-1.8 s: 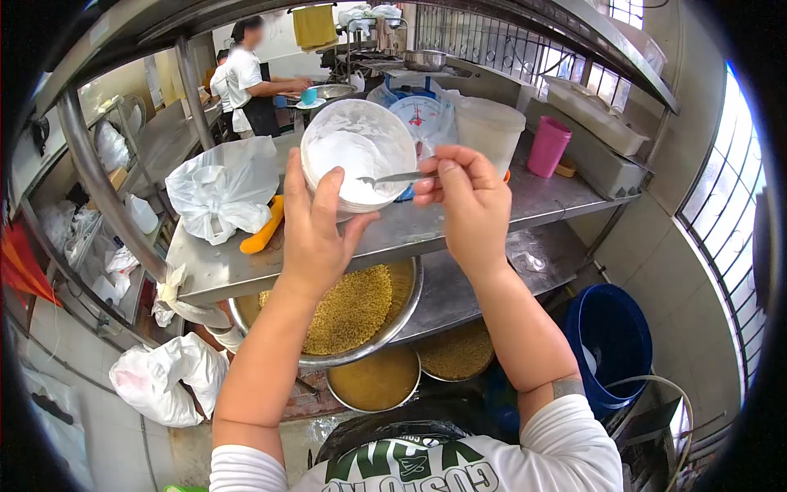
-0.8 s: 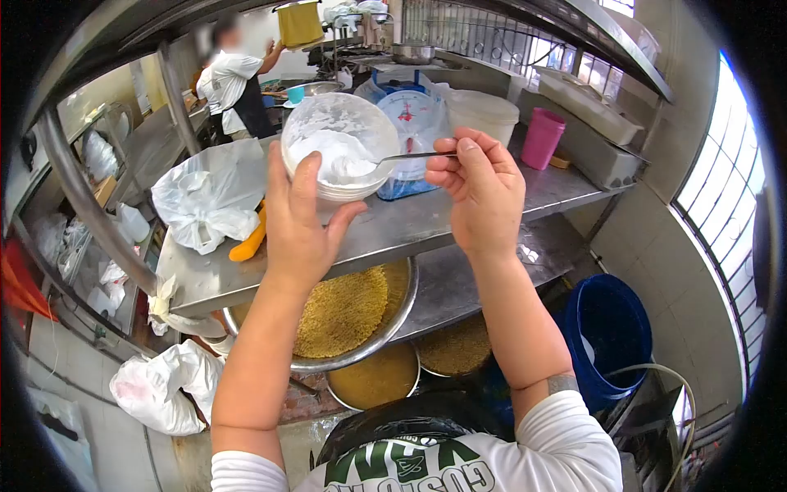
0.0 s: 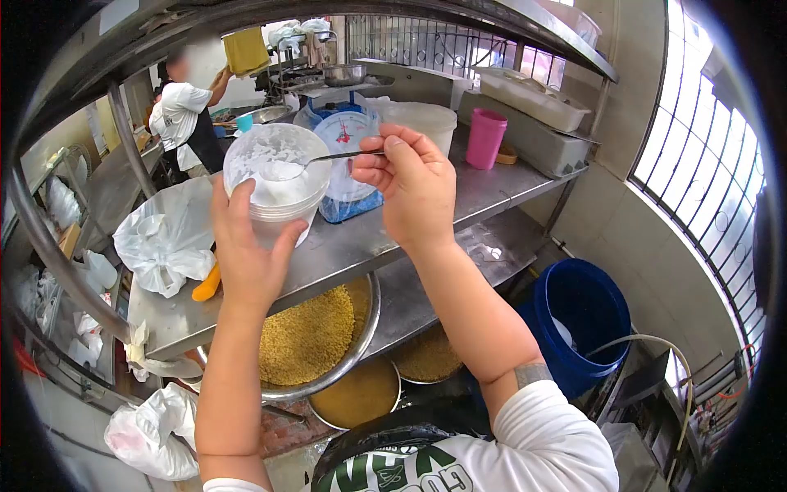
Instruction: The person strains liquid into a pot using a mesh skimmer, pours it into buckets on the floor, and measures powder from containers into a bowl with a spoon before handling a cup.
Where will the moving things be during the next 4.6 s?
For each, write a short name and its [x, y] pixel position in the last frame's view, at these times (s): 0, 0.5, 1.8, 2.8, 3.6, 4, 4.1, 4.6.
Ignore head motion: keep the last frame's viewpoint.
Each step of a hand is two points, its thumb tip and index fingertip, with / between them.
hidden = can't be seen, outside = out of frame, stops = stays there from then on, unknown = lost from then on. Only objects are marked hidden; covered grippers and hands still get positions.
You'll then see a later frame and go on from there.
metal spoon: [326, 157] [324, 86] [443, 72] [462, 175] [469, 176] [482, 131] [481, 116] [383, 46]
translucent tub of off-white powder: [423, 124] [423, 124] [423, 124] [453, 144] [458, 157] [440, 140] [438, 140] [425, 139]
left hand: [295, 222]/[248, 178] [283, 204]/[229, 166] [280, 205]/[228, 165] [441, 169]/[434, 133] [443, 198]/[432, 183] [436, 159]/[420, 141] [430, 154]/[413, 135] [424, 150]/[406, 127]
right hand: [393, 135]/[382, 126] [410, 67]/[400, 61] [481, 68]/[471, 58] [496, 162]/[488, 156] [517, 168]/[510, 160] [536, 127]/[531, 120] [534, 112]/[529, 105] [438, 32]/[432, 25]

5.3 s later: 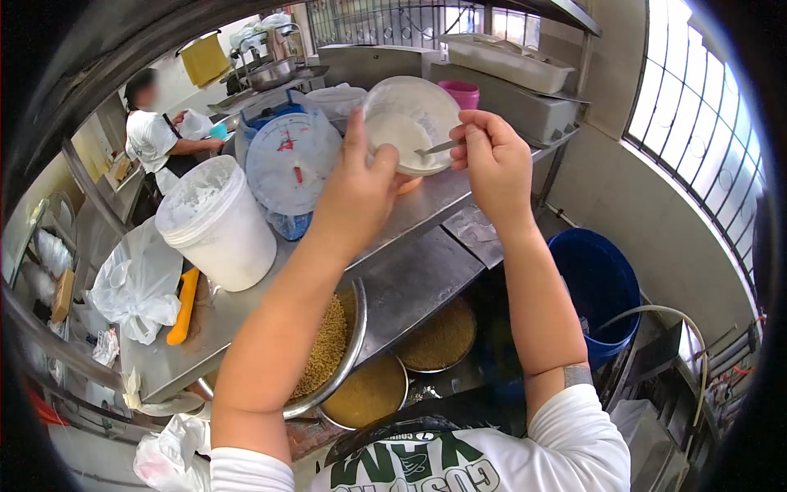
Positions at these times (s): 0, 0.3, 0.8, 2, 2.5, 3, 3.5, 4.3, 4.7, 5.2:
metal spoon: [438, 148] [442, 133] [438, 150] hidden [403, 72] [424, 98] [424, 98] hidden hidden hidden
translucent tub of off-white powder: [409, 127] [404, 129] [409, 130] [381, 130] [387, 130] [384, 143] stops
small steel bowl: [272, 75] [272, 75] [272, 75] [272, 75] [272, 75] [272, 75] [290, 131] [328, 230] hidden hidden
left hand: [400, 173]/[391, 149] [390, 175]/[383, 151] [400, 177]/[383, 156] [379, 163]/[353, 118] [380, 162]/[358, 122] [382, 124]/[360, 90] [296, 61]/[255, 61] [336, 242]/[311, 201] [455, 457]/[455, 443] unknown
right hand: [471, 124]/[460, 115] [507, 124]/[497, 115] [475, 132]/[464, 123] [396, 3]/outside [437, 44]/[434, 18] [466, 349]/[465, 349] [472, 368]/[468, 369] outside outside outside

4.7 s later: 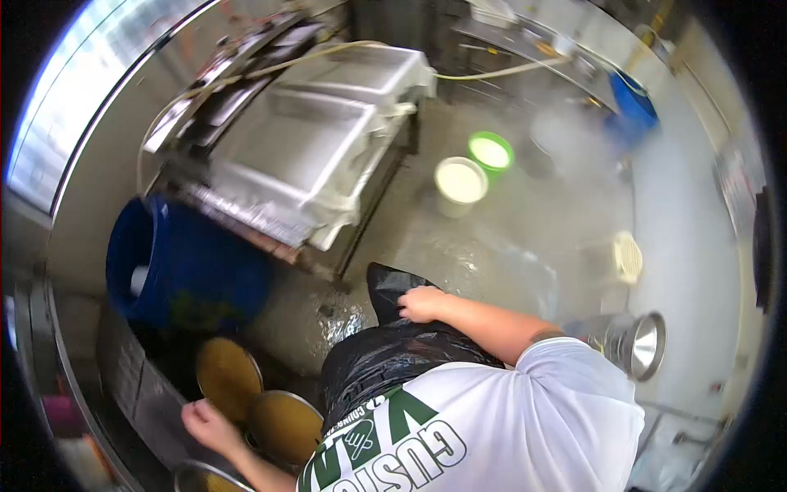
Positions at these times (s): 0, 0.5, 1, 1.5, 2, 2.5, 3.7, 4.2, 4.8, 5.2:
left hand: [202, 400]/[195, 401] [503, 227]/[499, 225] [555, 182]/[554, 184] [573, 146]/[565, 146] [584, 160]/[578, 164] [607, 165]/[602, 171] [592, 207]/[578, 210] [581, 207]/[571, 204] [586, 188]/[572, 188] [549, 225]/[537, 229]
right hand: [405, 315]/[407, 307] [558, 294]/[559, 298] [585, 257]/[584, 259] [605, 191]/[604, 194] [592, 161]/[589, 165] [592, 173]/[585, 173] [562, 193]/[550, 189] [566, 195]/[557, 195] [572, 185]/[565, 185] [549, 197]/[538, 196]

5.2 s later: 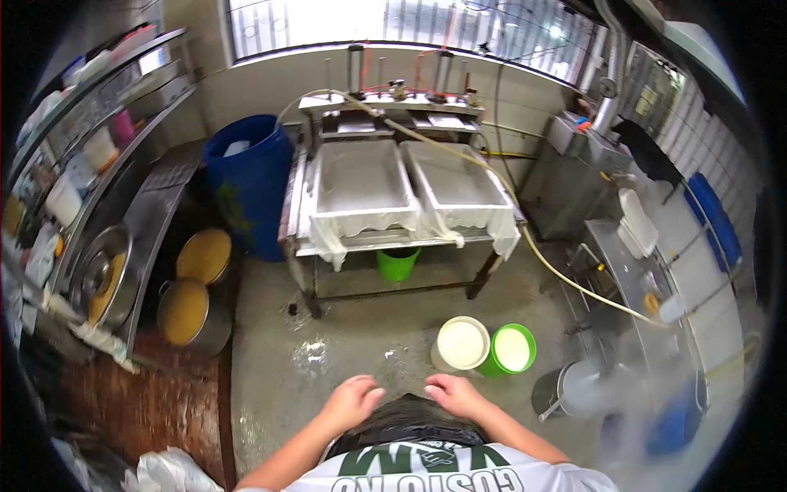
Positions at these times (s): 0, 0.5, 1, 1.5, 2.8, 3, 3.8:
pink plastic cup: [122, 125] [122, 125] [122, 125] [122, 125] [161, 137] [160, 139] [145, 133]
left hand: [381, 391]/[376, 385] [329, 312]/[323, 304] [210, 281]/[208, 283] [145, 284]/[147, 289] [154, 230]/[155, 232] stops
right hand: [429, 387]/[429, 379] [364, 331]/[367, 326] [228, 209]/[229, 203] [122, 130]/[135, 112] [160, 138]/[165, 131] [161, 138]/[163, 135] [135, 133]/[139, 114]

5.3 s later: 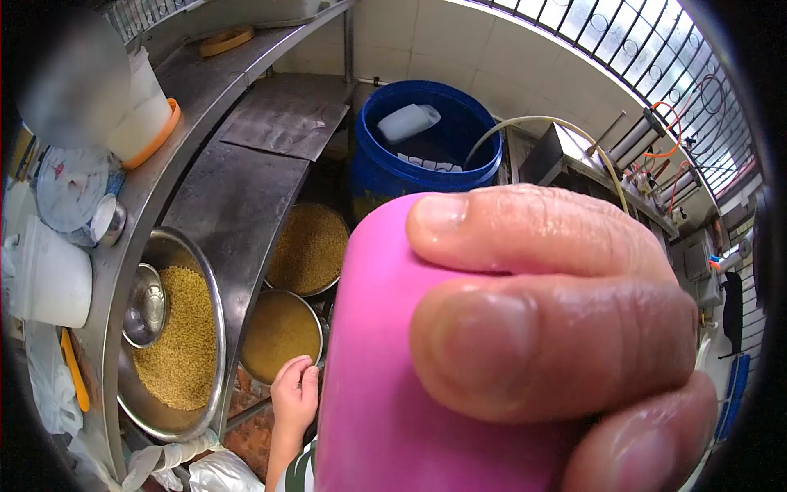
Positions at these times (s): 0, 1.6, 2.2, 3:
pink plastic cup: [424, 357] [237, 362] [187, 53] [176, 62]
left hand: [312, 366]/[308, 359] [296, 366]/[291, 360] [253, 393]/[251, 388] [270, 382]/[271, 374]
right hand: [449, 464]/[605, 395] [172, 338]/[139, 160] [175, 63]/[196, 33] [363, 347]/[362, 340]

